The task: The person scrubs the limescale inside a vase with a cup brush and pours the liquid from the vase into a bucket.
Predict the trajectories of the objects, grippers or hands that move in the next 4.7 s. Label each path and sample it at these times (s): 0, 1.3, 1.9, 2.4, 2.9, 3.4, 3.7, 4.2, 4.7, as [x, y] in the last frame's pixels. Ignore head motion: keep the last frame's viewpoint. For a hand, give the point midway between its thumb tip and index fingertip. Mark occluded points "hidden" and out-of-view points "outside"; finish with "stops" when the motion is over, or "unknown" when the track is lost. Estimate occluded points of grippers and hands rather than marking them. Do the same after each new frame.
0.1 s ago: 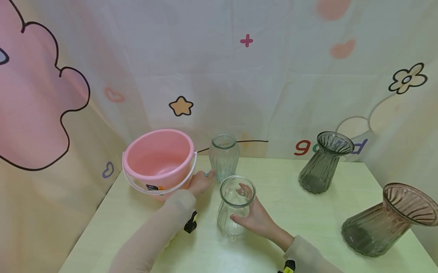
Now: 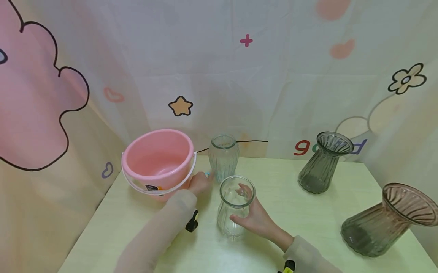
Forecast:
cup brush with teal handle and yellow sponge: [192, 202] hidden [184, 213] stops
clear glass vase with wide base: [235, 209] [234, 209] [234, 209] [236, 204] [236, 172] [232, 139] [218, 126] [202, 120] [199, 120]
left hand: [211, 176] [209, 174] [216, 178] [176, 166] [138, 157] [132, 158] stops
right hand: [235, 196] [235, 197] [234, 198] [235, 192] [234, 165] [222, 138] [206, 129] [189, 127] [191, 131]

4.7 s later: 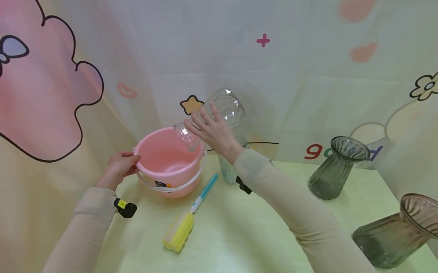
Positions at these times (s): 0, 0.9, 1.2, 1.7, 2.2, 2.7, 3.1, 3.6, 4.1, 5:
clear glass vase with wide base: [211, 120] [222, 121] [225, 147] [234, 184] [254, 188] [272, 176] [275, 167] stops
left hand: [145, 154] [156, 144] [206, 154] [234, 181] [254, 182] [269, 171] [272, 163] [270, 159] [269, 162] [274, 187]
right hand: [203, 130] [217, 122] [224, 143] [231, 173] [254, 176] [271, 166] [274, 157] [276, 153] [280, 158] [342, 163]

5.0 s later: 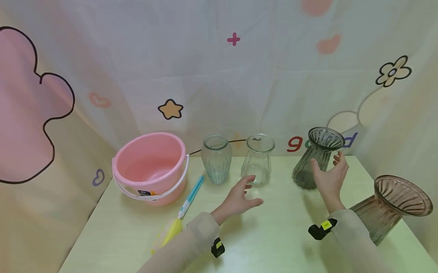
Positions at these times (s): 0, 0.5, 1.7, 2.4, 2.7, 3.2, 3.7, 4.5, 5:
dark gray ribbed glass vase: [315, 158] [316, 157] [285, 192] [238, 198] [231, 199] stops
left hand: [258, 184] [261, 187] [279, 189] [238, 196] [231, 197] [224, 200] [206, 180] stops
right hand: [321, 154] [314, 148] [278, 183] [234, 190] [228, 191] stops

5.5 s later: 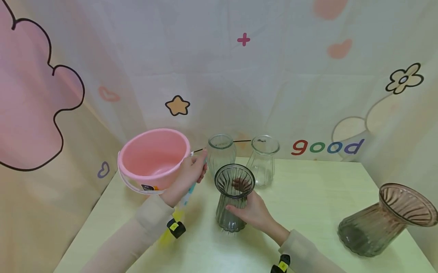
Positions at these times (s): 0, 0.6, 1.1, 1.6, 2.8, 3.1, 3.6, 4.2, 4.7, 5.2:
cup brush with teal handle and yellow sponge: [185, 204] [192, 136] [223, 150] [230, 161] [234, 191] [231, 173] [231, 169] [233, 189] [233, 190] [228, 171]
left hand: [208, 159] [181, 91] [211, 97] [226, 118] [237, 153] [233, 133] [233, 128] [240, 155] [240, 155] [229, 128]

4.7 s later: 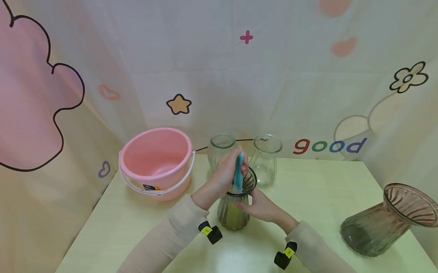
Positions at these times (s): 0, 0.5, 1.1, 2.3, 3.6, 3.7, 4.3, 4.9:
cup brush with teal handle and yellow sponge: [237, 191] [233, 172] [236, 171] [239, 186] [238, 190] [237, 191] [238, 191] [235, 168]
left hand: [243, 155] [233, 128] [237, 129] [243, 147] [238, 153] [237, 154] [240, 153] [236, 124]

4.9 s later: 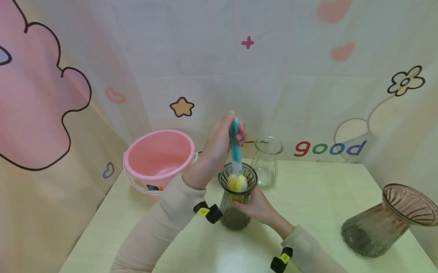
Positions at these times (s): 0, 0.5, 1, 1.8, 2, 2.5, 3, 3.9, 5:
cup brush with teal handle and yellow sponge: [237, 168] [241, 183] [242, 192] [237, 180] [237, 170] [237, 170] [239, 190] [239, 186] [239, 185]
left hand: [238, 125] [247, 143] [248, 155] [240, 139] [237, 128] [236, 128] [241, 152] [242, 147] [241, 147]

